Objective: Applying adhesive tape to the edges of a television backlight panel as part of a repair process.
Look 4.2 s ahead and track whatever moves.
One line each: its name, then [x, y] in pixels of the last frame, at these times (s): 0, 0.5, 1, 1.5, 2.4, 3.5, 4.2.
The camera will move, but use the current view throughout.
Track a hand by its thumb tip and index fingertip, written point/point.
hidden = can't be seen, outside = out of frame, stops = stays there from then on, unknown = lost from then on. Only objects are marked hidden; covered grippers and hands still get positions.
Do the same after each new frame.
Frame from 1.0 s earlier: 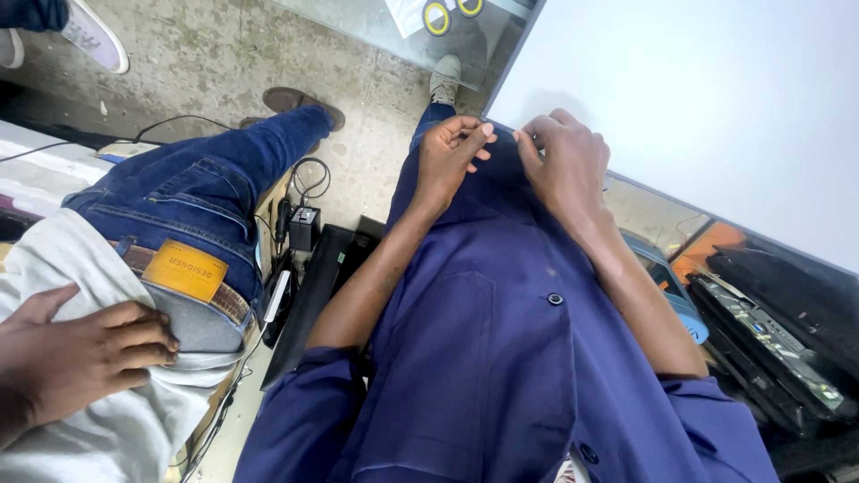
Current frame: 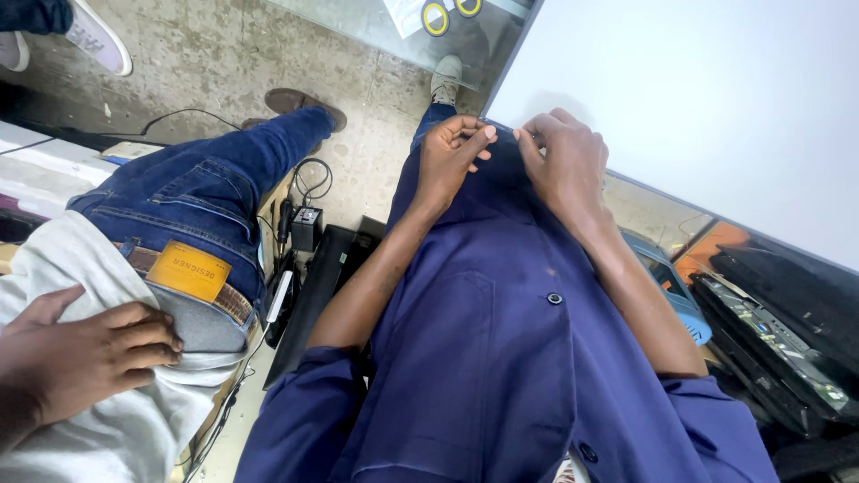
left hand: [494, 130]/[492, 129] [488, 121]/[492, 126] [482, 119]/[490, 128] [482, 119]/[490, 126] [480, 118]/[490, 127] [479, 115]/[486, 124] [561, 142]/[546, 140]
right hand: [518, 132]/[526, 142] [519, 132]/[525, 142] [520, 134]/[527, 143] [555, 167]/[542, 150] [581, 183]/[561, 153] stops

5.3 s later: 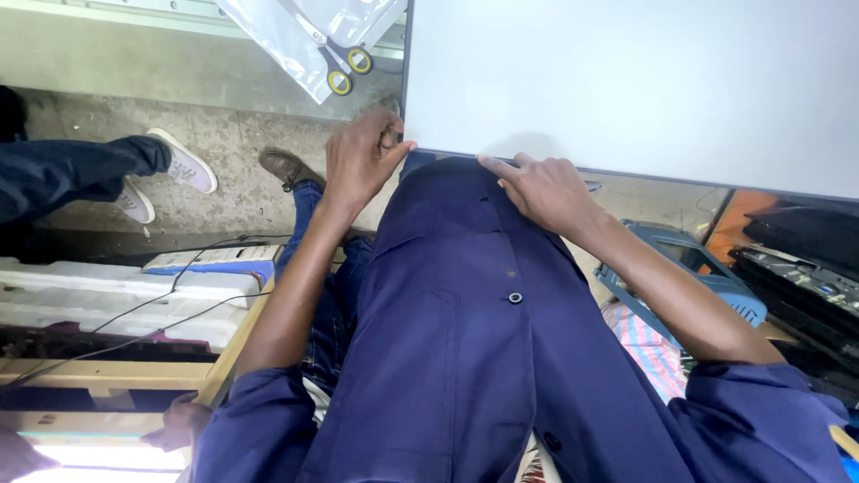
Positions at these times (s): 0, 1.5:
left hand: [415, 140]/[394, 139] [439, 150]/[460, 160]
right hand: [503, 180]/[484, 160] [616, 203]/[590, 169]

